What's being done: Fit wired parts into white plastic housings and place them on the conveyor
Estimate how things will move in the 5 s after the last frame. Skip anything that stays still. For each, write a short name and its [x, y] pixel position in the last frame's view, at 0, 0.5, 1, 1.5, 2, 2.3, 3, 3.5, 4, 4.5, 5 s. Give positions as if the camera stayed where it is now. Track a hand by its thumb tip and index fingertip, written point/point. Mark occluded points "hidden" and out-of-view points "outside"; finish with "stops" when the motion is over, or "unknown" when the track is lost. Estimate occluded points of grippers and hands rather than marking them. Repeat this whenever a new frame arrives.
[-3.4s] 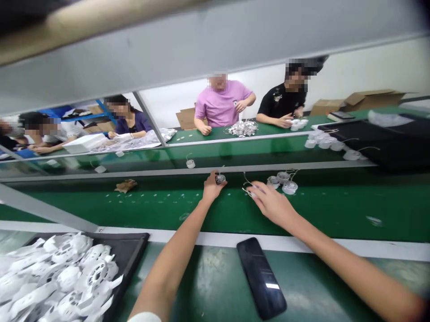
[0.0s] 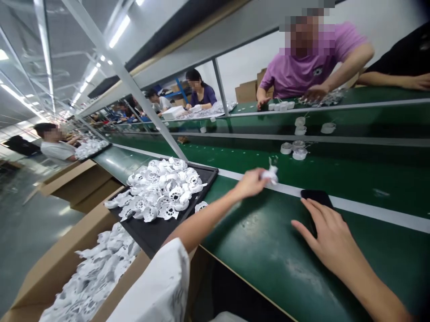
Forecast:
round white wired part: [270, 175] [254, 158] stops
round white wired part: [286, 148] [286, 148] [286, 148] [318, 155] [321, 187] [324, 216] [264, 233] [264, 240] [263, 245] [266, 246] [267, 245]
round white wired part: [299, 145] [299, 145] [299, 145] [314, 152] [421, 228] stops
white slotted plastic housing: [270, 175] [254, 158] stops
white slotted plastic housing: [201, 207] [243, 211] [291, 216] [284, 230] [285, 238] [294, 236] [300, 215] [300, 215] [295, 225] [288, 228] [267, 244]
left hand: [269, 181]/[268, 178] [220, 213]/[225, 201] [292, 174]/[297, 165] [318, 169]/[319, 155] [413, 248]/[428, 224] [317, 226]/[319, 207] [265, 247]/[269, 228] [271, 253]/[267, 237] [265, 249]/[266, 245] [269, 258]/[268, 238] [268, 259]/[256, 212]
right hand: [294, 226]/[299, 203] [282, 238]/[275, 223] [288, 226]/[287, 203] [282, 240]/[277, 216] [279, 242]/[281, 212] [289, 238]/[286, 215] [277, 243]/[274, 232] [278, 239]/[276, 231] [290, 233]/[292, 217] [281, 242]/[283, 218] [264, 253]/[260, 229]

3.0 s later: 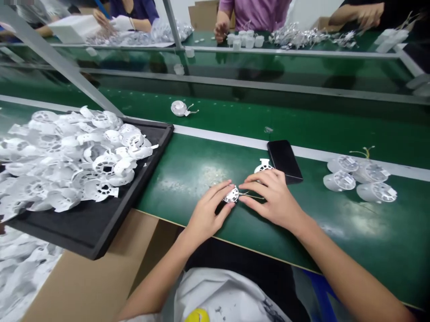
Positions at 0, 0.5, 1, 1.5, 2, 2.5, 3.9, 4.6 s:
round white wired part: [231, 194] [233, 197] [232, 202] [231, 203] [229, 198] [243, 198] [222, 118] [222, 118]
round white wired part: [344, 165] [344, 165] [344, 165] [344, 165] [344, 165] [344, 165] [344, 165] [276, 231]
round white wired part: [339, 182] [339, 182] [339, 182] [339, 182] [339, 182] [339, 182] [280, 223] [202, 178]
white slotted plastic housing: [264, 168] [264, 168] [259, 178] [253, 183] [231, 199] [239, 197] [222, 118] [222, 118]
left hand: [232, 205]/[236, 186] [237, 209]/[234, 196] [232, 207]/[233, 203] [235, 214]/[234, 195] [233, 214]/[222, 173] [227, 200]/[227, 184] [278, 233]/[287, 216] [253, 238]/[261, 213]
right hand: [244, 199]/[241, 189] [244, 195]/[241, 187] [254, 186]/[257, 171] [248, 197]/[249, 174] [231, 211]/[227, 189] [230, 211]/[228, 185] [293, 230]/[285, 223] [284, 243]/[280, 226]

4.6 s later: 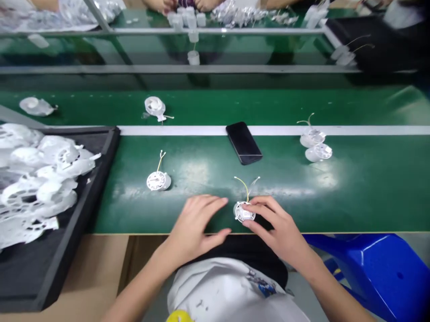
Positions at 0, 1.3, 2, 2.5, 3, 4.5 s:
round white wired part: [318, 153] [289, 179] [248, 210] stops
round white wired part: [245, 212] [195, 173] stops
left hand: [222, 226]/[224, 200] [228, 209]/[229, 187] [253, 220]/[253, 193] [248, 220]/[250, 187] [248, 220]/[251, 188] [248, 219]/[250, 197]
right hand: [251, 221]/[246, 207] [293, 189]/[295, 175] [257, 218]/[251, 211] [256, 199]/[253, 192] [254, 198]/[258, 195] [253, 194]/[250, 188]

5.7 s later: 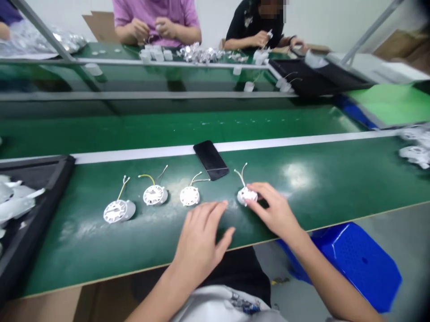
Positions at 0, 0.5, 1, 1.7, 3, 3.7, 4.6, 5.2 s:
round white wired part: [247, 196] [233, 229] [234, 228] [232, 227] [117, 260] [119, 258] [98, 268] [63, 128]
white slotted plastic housing: hidden hidden hidden hidden outside [63, 281] [65, 281] [56, 128]
left hand: [228, 224]/[226, 200] [234, 238]/[234, 210] [234, 237]/[238, 213] [235, 235]/[236, 216] outside [141, 261]/[110, 235] [123, 274]/[118, 241] [98, 141]/[91, 134]
right hand: [248, 199]/[246, 186] [242, 220]/[235, 209] [237, 214]/[236, 212] [234, 234]/[233, 226] [172, 254]/[163, 239] [125, 271]/[121, 243] [122, 273]/[124, 242] [153, 257]/[147, 233]

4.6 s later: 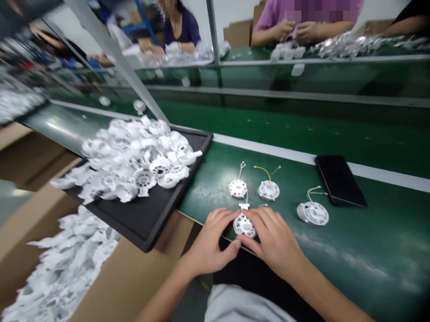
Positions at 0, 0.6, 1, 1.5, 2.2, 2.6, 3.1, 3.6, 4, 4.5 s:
round white wired part: [245, 225] [250, 111] [210, 120] stops
round white wired part: [238, 188] [238, 188] [238, 188] [238, 188] [264, 226] [262, 228] [262, 229] [277, 214] [262, 124] [261, 119]
white slotted plastic housing: [245, 224] [251, 110] [210, 120] stops
white slotted plastic housing: hidden hidden hidden [308, 260] [270, 230] [265, 230] [266, 231] [305, 227] [265, 123] [261, 119]
left hand: [240, 237]/[241, 209] [247, 125]/[240, 118] [215, 148]/[216, 129] [255, 221]/[256, 201] [258, 240]/[257, 203] [260, 240]/[256, 203] [255, 241]/[256, 201] [258, 191]/[256, 180] [258, 131]/[260, 118] [185, 173]/[185, 163]
right hand: [240, 235]/[243, 212] [271, 243]/[268, 218] [273, 242]/[263, 226] [262, 252]/[258, 234] [262, 240]/[263, 214] [259, 241]/[257, 215] [255, 240]/[254, 216] [261, 233]/[267, 204] [268, 235]/[262, 219] [266, 237]/[260, 218]

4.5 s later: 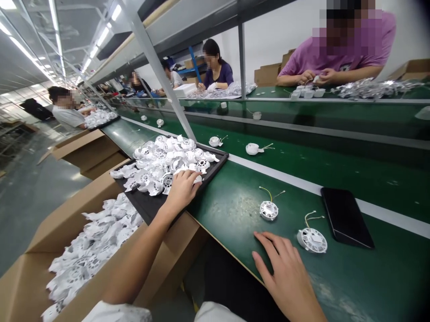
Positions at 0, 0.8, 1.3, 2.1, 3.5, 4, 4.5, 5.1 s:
round white wired part: [312, 240] [312, 240] [312, 240] [312, 240] [297, 229] [297, 225] [302, 227] [301, 224]
round white wired part: [269, 210] [265, 217] [255, 232] [254, 231] [263, 151] stops
white slotted plastic housing: [194, 178] [277, 251] [276, 254] [253, 229] [263, 151] stops
white slotted plastic housing: hidden hidden hidden hidden hidden hidden [357, 224] [298, 223]
white slotted plastic housing: hidden hidden hidden hidden hidden hidden [287, 206] [233, 185]
left hand: [198, 182]/[200, 174] [270, 229]/[270, 211] [256, 244]/[258, 210] [255, 244]/[257, 208] unknown
right hand: [257, 254]/[255, 234] [277, 267]/[277, 238] [279, 269]/[285, 238] [249, 241]/[259, 224] [290, 239]/[290, 212] [313, 243]/[304, 221] [356, 238]/[356, 207] [295, 236]/[299, 212]

